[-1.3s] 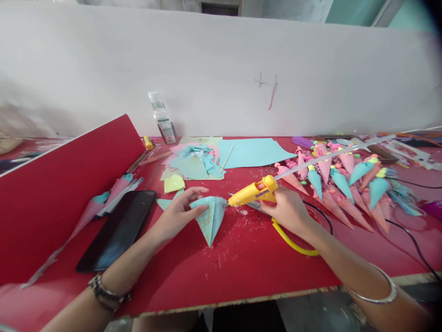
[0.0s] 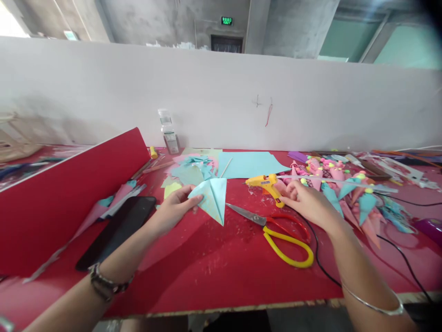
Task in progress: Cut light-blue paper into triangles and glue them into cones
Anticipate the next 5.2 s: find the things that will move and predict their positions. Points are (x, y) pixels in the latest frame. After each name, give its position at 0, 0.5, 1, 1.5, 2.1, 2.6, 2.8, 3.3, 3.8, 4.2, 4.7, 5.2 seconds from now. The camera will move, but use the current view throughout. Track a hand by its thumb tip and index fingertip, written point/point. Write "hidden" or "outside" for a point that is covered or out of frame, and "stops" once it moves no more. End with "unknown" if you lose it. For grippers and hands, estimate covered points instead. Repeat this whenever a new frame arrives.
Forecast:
light-blue paper cone piece: (213, 197) (239, 223) (239, 221) (238, 223) (236, 217) (239, 214) (241, 216) (241, 217) (242, 217) (241, 217) (241, 221) (239, 224)
left hand: (204, 196)/(200, 200) (230, 218)/(222, 225) (232, 221)/(234, 223) (239, 226)/(240, 220) (240, 230)/(240, 218) (233, 219)/(231, 222) (231, 216)/(227, 225) (223, 210)/(222, 218) (219, 207)/(217, 221) (225, 212)/(224, 221) (222, 209)/(225, 222) (213, 205)/(218, 222)
right hand: (278, 198)/(283, 197) (244, 222)/(234, 218) (240, 222)/(232, 225) (237, 227)/(232, 229) (239, 219)/(240, 220) (240, 220)/(245, 221) (240, 221)/(244, 222) (240, 221)/(242, 221) (240, 223)/(244, 222) (239, 222)/(242, 221) (246, 207)/(245, 219) (244, 213)/(244, 224)

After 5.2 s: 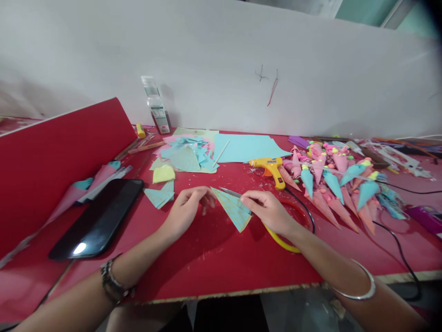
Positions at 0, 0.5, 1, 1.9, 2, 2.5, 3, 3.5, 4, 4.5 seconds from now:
light-blue paper cone piece: (235, 210) (235, 212) (235, 212) (227, 207) (226, 208) (224, 209) (225, 209) (221, 217) (199, 204) (188, 207)
left hand: (207, 189)/(213, 207) (217, 193)/(213, 207) (215, 191)/(212, 202) (229, 211)/(227, 211) (229, 213)/(230, 209) (231, 217)/(234, 214) (219, 196)/(219, 214) (200, 177)/(201, 196) (207, 228)/(203, 242) (202, 230)/(195, 236)
right hand: (241, 199)/(241, 210) (240, 201)/(244, 214) (240, 201)/(243, 212) (233, 211)/(235, 215) (233, 212)/(235, 217) (233, 212)/(234, 216) (233, 210)/(233, 213) (226, 214)/(225, 219) (208, 202)/(203, 207) (182, 154)/(186, 147)

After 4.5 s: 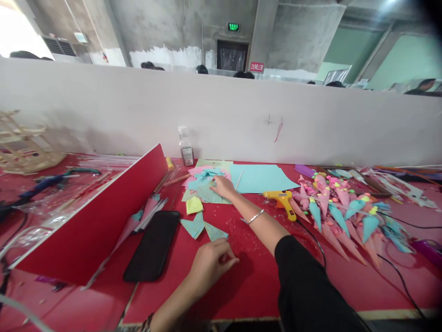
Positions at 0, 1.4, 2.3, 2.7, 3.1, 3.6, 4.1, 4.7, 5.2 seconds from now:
light-blue paper cone piece: (209, 193) (239, 257) (238, 259) (238, 256) (237, 256) (238, 257) (240, 261) (238, 256) (239, 256)
left hand: (236, 257)/(230, 263) (233, 283)/(243, 269) (234, 280)/(241, 271) (232, 268)/(227, 272) (230, 263)/(222, 270) (231, 263)/(223, 271) (235, 278)/(234, 273) (233, 265)/(225, 273) (231, 266)/(224, 271)
right hand: (210, 187)/(212, 180) (253, 278)/(251, 279) (254, 276)/(253, 275) (253, 268)/(256, 275) (252, 266)/(257, 273) (261, 268)/(257, 270) (259, 274)/(255, 275) (254, 263)/(259, 270) (264, 263)/(259, 262)

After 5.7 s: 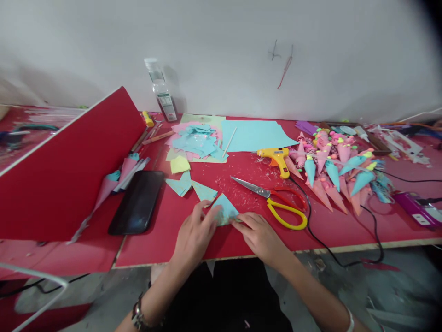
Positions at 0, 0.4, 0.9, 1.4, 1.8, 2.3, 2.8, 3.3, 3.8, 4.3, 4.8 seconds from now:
light-blue paper cone piece: (225, 210) (224, 210) (226, 216) (232, 241) (229, 234) (227, 231) (226, 232) (227, 230) (228, 230) (228, 230) (221, 228)
left hand: (212, 220)/(218, 210) (207, 235)/(221, 226) (216, 242)/(222, 222) (228, 260)/(235, 227) (222, 252)/(226, 238) (212, 237)/(208, 242) (207, 237)/(202, 240) (207, 254)/(221, 242) (215, 270)/(219, 241) (202, 262)/(207, 243) (207, 241)/(212, 227)
right hand: (244, 229)/(230, 222) (244, 230)/(230, 222) (233, 255)/(227, 231) (239, 265)/(230, 235) (234, 249)/(229, 239) (230, 235)/(234, 239) (230, 233)/(233, 234) (230, 232)/(232, 230) (229, 235)/(230, 227) (253, 233)/(242, 224) (232, 232)/(225, 234)

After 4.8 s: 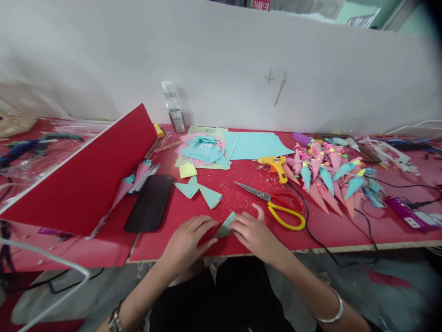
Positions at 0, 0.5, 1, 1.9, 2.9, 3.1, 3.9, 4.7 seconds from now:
yellow hot glue gun: (275, 164) (275, 164) (274, 163) (252, 201) (252, 204) (253, 202) (263, 194) (258, 200)
light-blue paper cone piece: (227, 226) (231, 223) (236, 218) (230, 215) stops
left hand: (214, 238)/(218, 225) (223, 237)/(228, 227) (232, 228)/(233, 218) (224, 221)/(233, 210) (225, 222)/(231, 207) stops
right hand: (236, 230)/(229, 233) (243, 232)/(233, 233) (277, 172)/(279, 166) (257, 214)/(257, 196) (263, 213)/(259, 200) (266, 210)/(262, 198) (276, 203)/(273, 194) (271, 208)/(267, 199)

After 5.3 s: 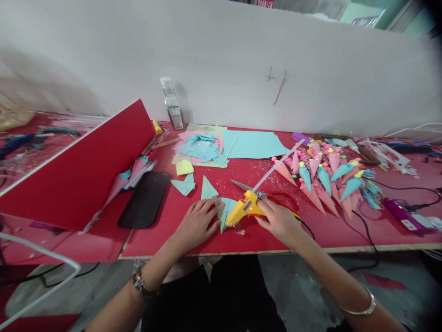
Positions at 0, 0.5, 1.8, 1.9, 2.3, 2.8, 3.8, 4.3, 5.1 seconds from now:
yellow hot glue gun: (245, 207) (259, 196) (280, 174) stops
light-blue paper cone piece: (227, 212) (228, 212) (227, 222) (227, 221) (225, 214) stops
left hand: (218, 220)/(225, 205) (219, 221)/(226, 205) (221, 232)/(226, 215) (220, 231)/(225, 215) (214, 221)/(216, 204) (205, 219)/(209, 202) (208, 247)/(211, 226) (212, 246)/(213, 220) (210, 223)/(205, 225)
right hand: (259, 215)/(254, 205) (270, 204)/(269, 195) (231, 247)/(227, 212) (229, 241)/(227, 214) (225, 218)/(231, 216) (226, 218)/(227, 201) (226, 217)/(225, 198) stops

